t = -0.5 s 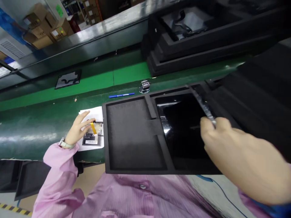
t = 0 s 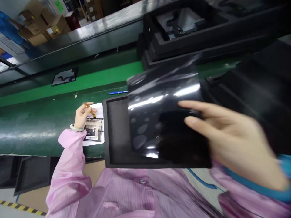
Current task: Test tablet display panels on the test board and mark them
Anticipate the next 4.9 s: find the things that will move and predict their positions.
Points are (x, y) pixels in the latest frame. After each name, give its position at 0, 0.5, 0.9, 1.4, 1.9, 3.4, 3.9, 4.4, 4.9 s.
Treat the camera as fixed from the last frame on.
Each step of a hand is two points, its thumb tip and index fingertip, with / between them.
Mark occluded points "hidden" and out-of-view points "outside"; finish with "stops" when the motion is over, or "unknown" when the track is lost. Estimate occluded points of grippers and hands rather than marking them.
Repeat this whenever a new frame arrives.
tablet display panel with black ribbon: (166, 112) (139, 125) (117, 115) (122, 127) (130, 127) (129, 123) stops
yellow flex cable of the test board: (91, 111) (90, 107) (95, 115) (95, 115) (95, 115) (102, 111) (107, 121) (108, 122) (110, 122)
left hand: (92, 107)/(94, 104) (90, 105)/(94, 104) (99, 130)/(107, 117) (107, 124)/(105, 117) (88, 121)/(91, 108) (103, 115)/(105, 121) (110, 122)/(109, 126) (112, 123)/(111, 128) (113, 123)/(111, 127)
right hand: (188, 119)/(178, 107) (150, 125)/(149, 109) (111, 138)/(106, 112) (134, 120)/(136, 102) (141, 122)/(142, 105) (121, 114)/(114, 124) (115, 124)/(118, 130) stops

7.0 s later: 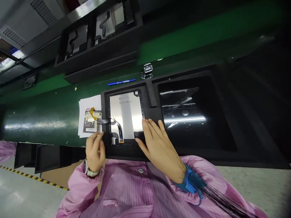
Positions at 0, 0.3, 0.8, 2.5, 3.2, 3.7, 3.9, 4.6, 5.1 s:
tablet display panel with black ribbon: (127, 117) (127, 117) (95, 119) (113, 113) (118, 117) (117, 116) (117, 114) stops
clear protective film: hidden hidden hidden hidden (120, 117) (120, 151) (118, 142) (122, 111) (122, 116)
left hand: (101, 140)/(105, 130) (110, 144)/(113, 135) (85, 120)/(85, 105) (98, 125)/(105, 115) (94, 131)/(96, 119) (97, 131)/(96, 120) (97, 126)/(102, 116) (97, 119)/(98, 112) (91, 115)/(102, 109)
right hand: (137, 136)/(140, 120) (141, 137)/(145, 115) (99, 147)/(100, 121) (112, 127)/(108, 119) (152, 84)/(149, 90) (157, 169)/(163, 182) (145, 155)/(149, 166) (110, 67)/(115, 77) (137, 101)/(127, 106)

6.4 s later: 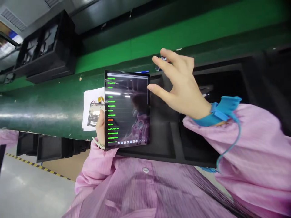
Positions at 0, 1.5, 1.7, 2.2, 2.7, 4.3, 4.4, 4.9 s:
tablet display panel with black ribbon: (127, 110) (139, 117) (146, 118) (140, 110) (137, 113) (134, 116) (132, 114) (113, 85)
yellow flex cable of the test board: (101, 100) (101, 100) (101, 100) (99, 103) (99, 102) (105, 106) stops
left hand: (102, 107)/(113, 105) (104, 127)/(106, 118) (104, 128)/(104, 118) (102, 115)/(104, 106) (105, 112)/(106, 118) (122, 125)/(116, 109) (122, 122)/(108, 106) unknown
right hand: (148, 87)/(150, 60) (130, 78)/(128, 74) (141, 76)/(142, 63) (153, 87)/(150, 69) (121, 112)/(122, 109) (125, 89)/(133, 87) (123, 86)/(130, 81) (188, 116)/(191, 100)

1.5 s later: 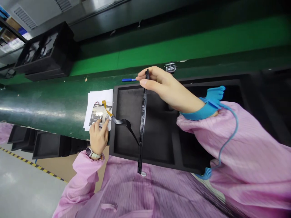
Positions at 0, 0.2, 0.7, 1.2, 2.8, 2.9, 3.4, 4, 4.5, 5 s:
tablet display panel with black ribbon: (143, 121) (149, 123) (142, 115) (140, 117) (136, 120) (134, 118) (118, 88) (100, 55) stops
tablet display panel with black ribbon: (200, 142) (200, 142) (200, 142) (200, 142) (200, 142) (200, 142) (200, 142) (200, 142) outside (190, 112)
yellow flex cable of the test board: (106, 108) (106, 108) (103, 104) (104, 103) (114, 107) stops
left hand: (106, 128)/(108, 120) (105, 129)/(106, 119) (105, 116)/(108, 107) (109, 113)/(109, 119) (124, 127)/(119, 111) (124, 125)/(112, 107) unknown
right hand: (138, 83)/(136, 79) (148, 82)/(149, 70) (157, 93)/(155, 76) (124, 114)/(125, 112) (131, 93)/(137, 92) (130, 90)/(137, 86) (190, 124)/(194, 109) (185, 122)/(196, 105) (271, 131)/(252, 126) unknown

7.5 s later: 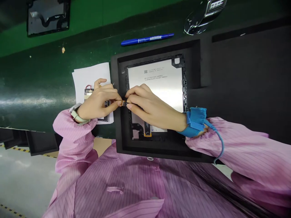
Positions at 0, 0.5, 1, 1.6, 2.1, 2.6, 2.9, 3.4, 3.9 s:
tablet display panel with black ribbon: (156, 98) (156, 98) (156, 98) (156, 98) (156, 98) (156, 98) (156, 98) (143, 103) (106, 117)
yellow flex cable of the test board: (122, 103) (122, 103) (123, 103) (121, 104) (102, 95) (102, 95) (102, 95) (102, 95) hidden
left hand: (121, 101)/(118, 107) (121, 102)/(119, 108) (123, 101)/(119, 107) (122, 103)/(118, 105) (105, 120)/(106, 110) (104, 119)/(106, 109) (114, 130)/(114, 117) (121, 134)/(125, 124) (72, 125)/(84, 102)
right hand: (127, 105)/(127, 110) (127, 104)/(128, 110) (126, 103)/(128, 110) (123, 106)/(124, 104) (176, 120)/(178, 100) (173, 118)/(179, 98) (170, 120)/(178, 99) (172, 164)/(172, 120) (106, 158)/(113, 112)

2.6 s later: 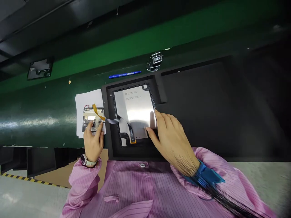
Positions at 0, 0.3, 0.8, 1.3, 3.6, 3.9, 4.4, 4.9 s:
tablet display panel with black ribbon: (135, 115) (135, 115) (123, 116) (98, 126) hidden (113, 116) stops
left hand: (101, 132)/(102, 123) (107, 139)/(106, 128) (113, 142)/(116, 134) (75, 130)/(84, 117) unknown
right hand: (149, 127)/(152, 112) (148, 128)/(152, 113) (136, 152)/(132, 123) (97, 155)/(104, 122) (138, 132)/(137, 109) (128, 120)/(123, 98) (126, 124)/(122, 104) (127, 124)/(125, 112)

